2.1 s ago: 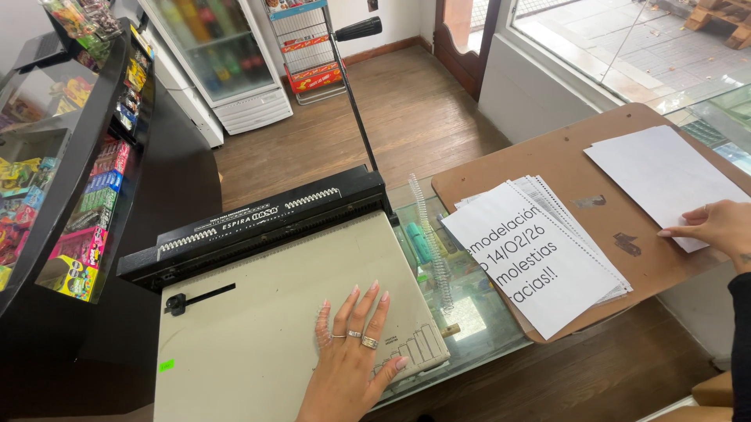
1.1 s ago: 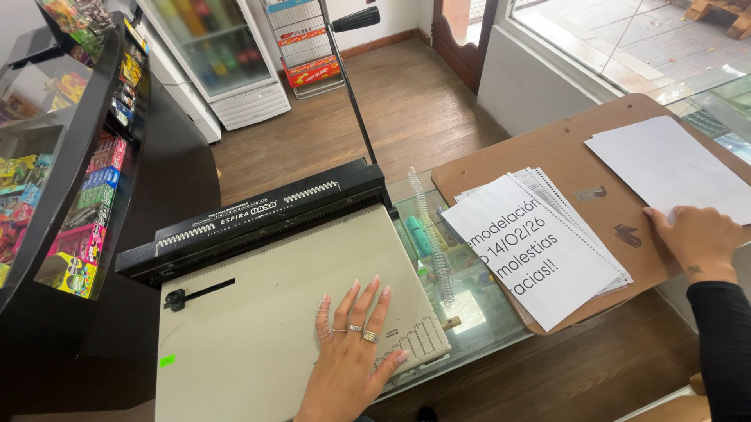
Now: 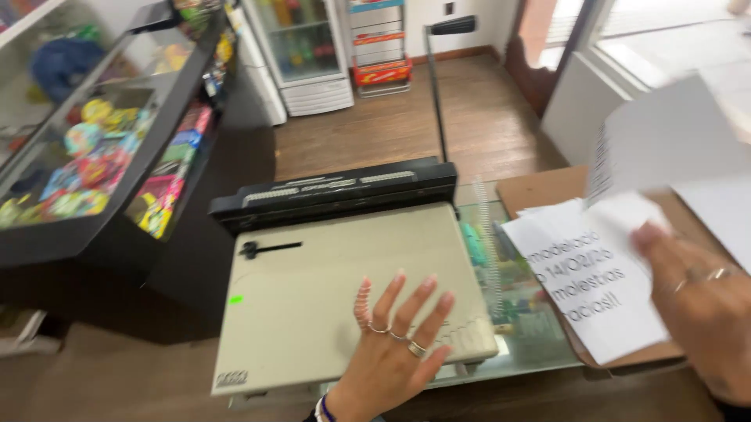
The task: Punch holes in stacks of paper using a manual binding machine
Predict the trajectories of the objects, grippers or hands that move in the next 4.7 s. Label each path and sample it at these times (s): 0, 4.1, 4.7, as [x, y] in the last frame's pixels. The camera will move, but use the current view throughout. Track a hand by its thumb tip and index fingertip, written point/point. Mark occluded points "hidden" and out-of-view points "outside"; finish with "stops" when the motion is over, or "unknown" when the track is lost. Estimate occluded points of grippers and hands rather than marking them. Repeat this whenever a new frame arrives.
black binding machine lever: [435, 88] [562, 220] [462, 95]
white paper sheet: [663, 158] [344, 263] [349, 274]
left hand: [453, 345]/[451, 299] [362, 318]/[341, 264] [345, 340]/[355, 282]
right hand: [662, 255]/[642, 232] [608, 181]/[634, 166] [472, 32]/[461, 29]

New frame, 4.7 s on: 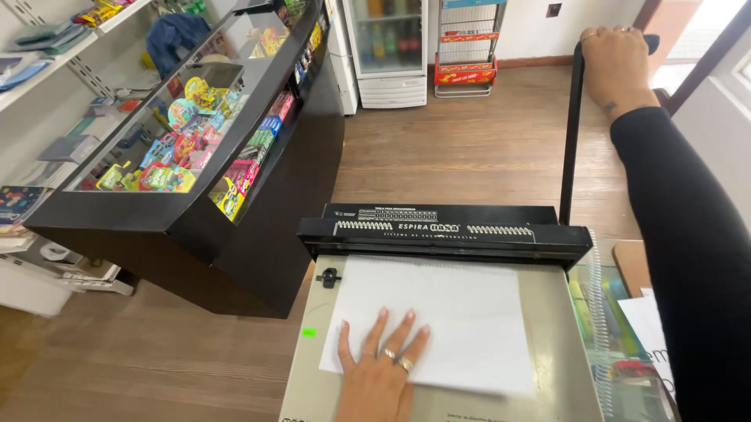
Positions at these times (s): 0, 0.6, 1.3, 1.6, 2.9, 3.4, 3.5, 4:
white paper sheet: [425, 322] [469, 367] outside outside stops
white printed paper sheet: hidden hidden outside outside hidden [521, 344] [465, 338] [438, 293]
left hand: [403, 386]/[427, 329] [432, 382]/[445, 372] outside/[494, 371] outside/[479, 373] outside/[491, 367] [456, 414]/[520, 408] [423, 396]/[441, 381] [396, 357]/[403, 328]
right hand: [610, 56]/[595, 50] [609, 374]/[561, 264] outside outside unknown

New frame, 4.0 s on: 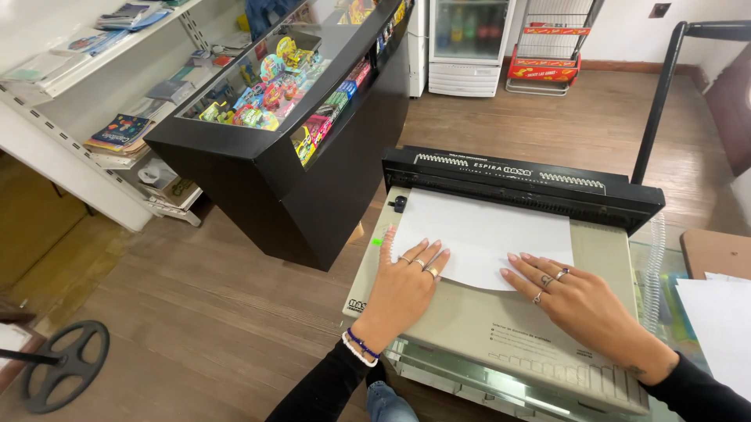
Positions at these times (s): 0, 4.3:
black binding machine lever: [659, 96] outside
left hand: [437, 275]/[448, 253] [449, 276]/[482, 247]
right hand: [545, 288]/[506, 270] outside

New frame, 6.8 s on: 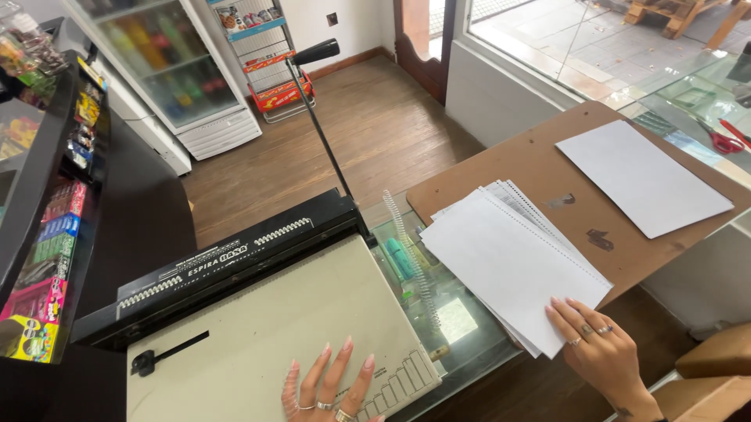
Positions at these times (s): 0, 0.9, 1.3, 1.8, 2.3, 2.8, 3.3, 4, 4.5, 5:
white printed paper sheet: [516, 270] [494, 267] stops
white printed certificate sheet: [643, 178] [645, 176] [643, 177] [643, 174] [647, 172] [597, 121] [353, 307] [268, 304] [277, 342] [268, 328]
left hand: [389, 414]/[372, 357] [390, 409]/[364, 354] [387, 408]/[363, 355] [389, 407]/[367, 355] [387, 408]/[368, 355] [383, 408]/[365, 359] [357, 384]/[391, 363] [251, 365]/[250, 386] [250, 399]/[238, 353] [279, 378]/[280, 335]
right hand: [572, 322]/[549, 307] [623, 223]/[657, 231] [622, 217]/[655, 212] [620, 216]/[656, 239] [658, 210]/[655, 213] [636, 187]/[643, 190] [433, 344]/[417, 332] [381, 307]/[373, 280] [343, 327]/[334, 333] [353, 307]/[319, 320]

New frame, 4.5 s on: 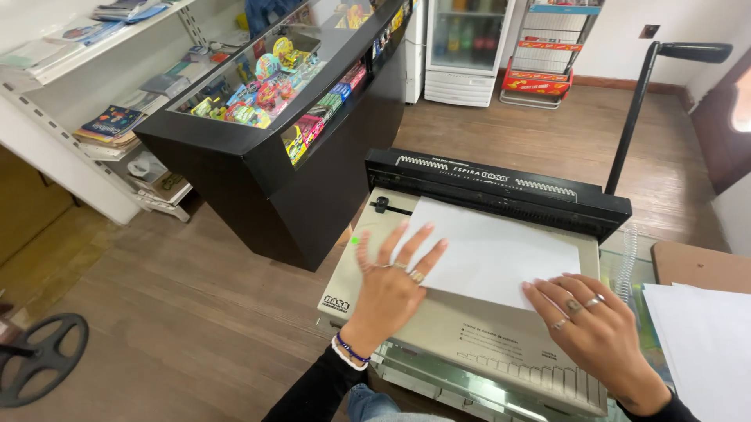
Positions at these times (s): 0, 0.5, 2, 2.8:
white printed certificate sheet: [493, 256] [468, 244] [455, 244] [453, 244]
left hand: [417, 279]/[443, 242] [436, 285]/[457, 258] [446, 287]/[439, 244] [451, 290]/[436, 241]
right hand: [537, 290]/[527, 288] [532, 287]/[498, 272] [511, 290]/[494, 259] [516, 292]/[491, 261]

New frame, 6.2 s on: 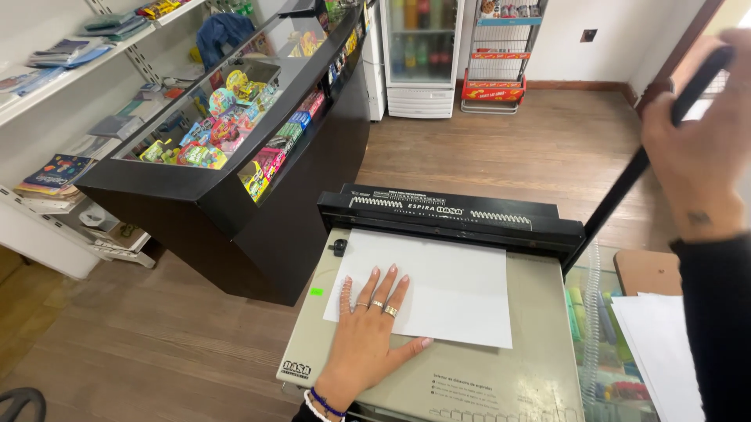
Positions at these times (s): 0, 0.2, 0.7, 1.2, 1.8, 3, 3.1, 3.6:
black binding machine lever: [634, 170] [603, 136] [578, 142] [574, 136] stops
white printed certificate sheet: [422, 288] [425, 292] [433, 299] [441, 293] [626, 369] [687, 397] stops
left hand: [431, 340]/[406, 276] [432, 338]/[408, 276] [415, 338]/[408, 279] [399, 337]/[417, 299] [437, 379]/[451, 331] [419, 367]/[430, 319] stops
right hand: [670, 90]/[699, 37] [613, 80]/[647, 33] [574, 99]/[597, 64] [597, 253]/[605, 183] outside outside outside outside

